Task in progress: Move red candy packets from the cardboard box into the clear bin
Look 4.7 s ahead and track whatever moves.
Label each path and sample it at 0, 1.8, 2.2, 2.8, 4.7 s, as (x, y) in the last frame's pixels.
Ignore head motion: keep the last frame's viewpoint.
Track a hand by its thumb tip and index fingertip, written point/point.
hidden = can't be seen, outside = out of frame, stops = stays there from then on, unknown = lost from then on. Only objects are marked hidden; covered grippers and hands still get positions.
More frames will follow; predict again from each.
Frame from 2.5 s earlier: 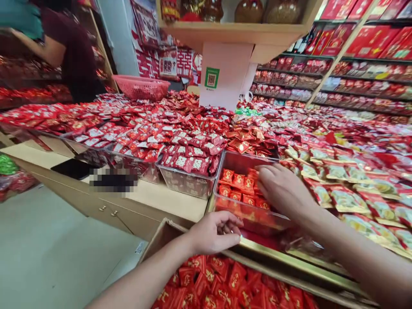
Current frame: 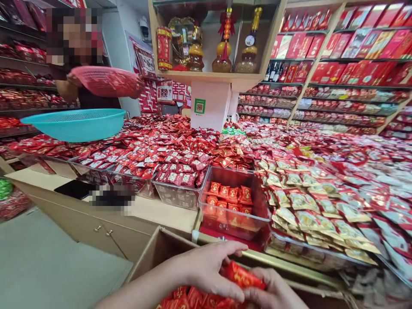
red candy packet with gold lettering: (243, 276) (243, 262) (236, 227) (231, 197) hidden
red candy packet with gold lettering: hidden (226, 280) (209, 263) (198, 248) (196, 244)
left hand: (239, 304)/(247, 253) (237, 285)/(235, 247) (222, 263)/(226, 243) (207, 241)/(211, 234) (208, 245)/(212, 239)
right hand: (241, 290)/(243, 297) (244, 268)/(244, 255) unknown

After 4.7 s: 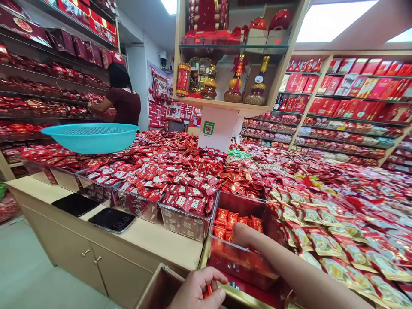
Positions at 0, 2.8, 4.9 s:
red candy packet with gold lettering: (208, 291) (259, 239) hidden
left hand: (224, 294)/(227, 286) (215, 262)/(217, 255) (204, 267)/(209, 266)

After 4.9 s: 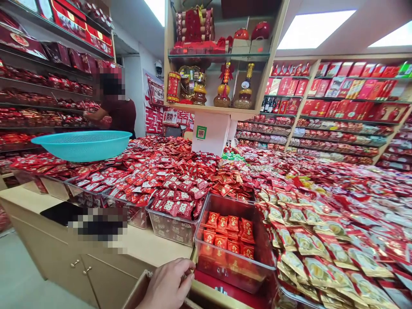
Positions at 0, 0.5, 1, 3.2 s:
left hand: (189, 274)/(195, 272) (220, 303)/(224, 277) (219, 300)/(220, 279) (197, 300)/(196, 269)

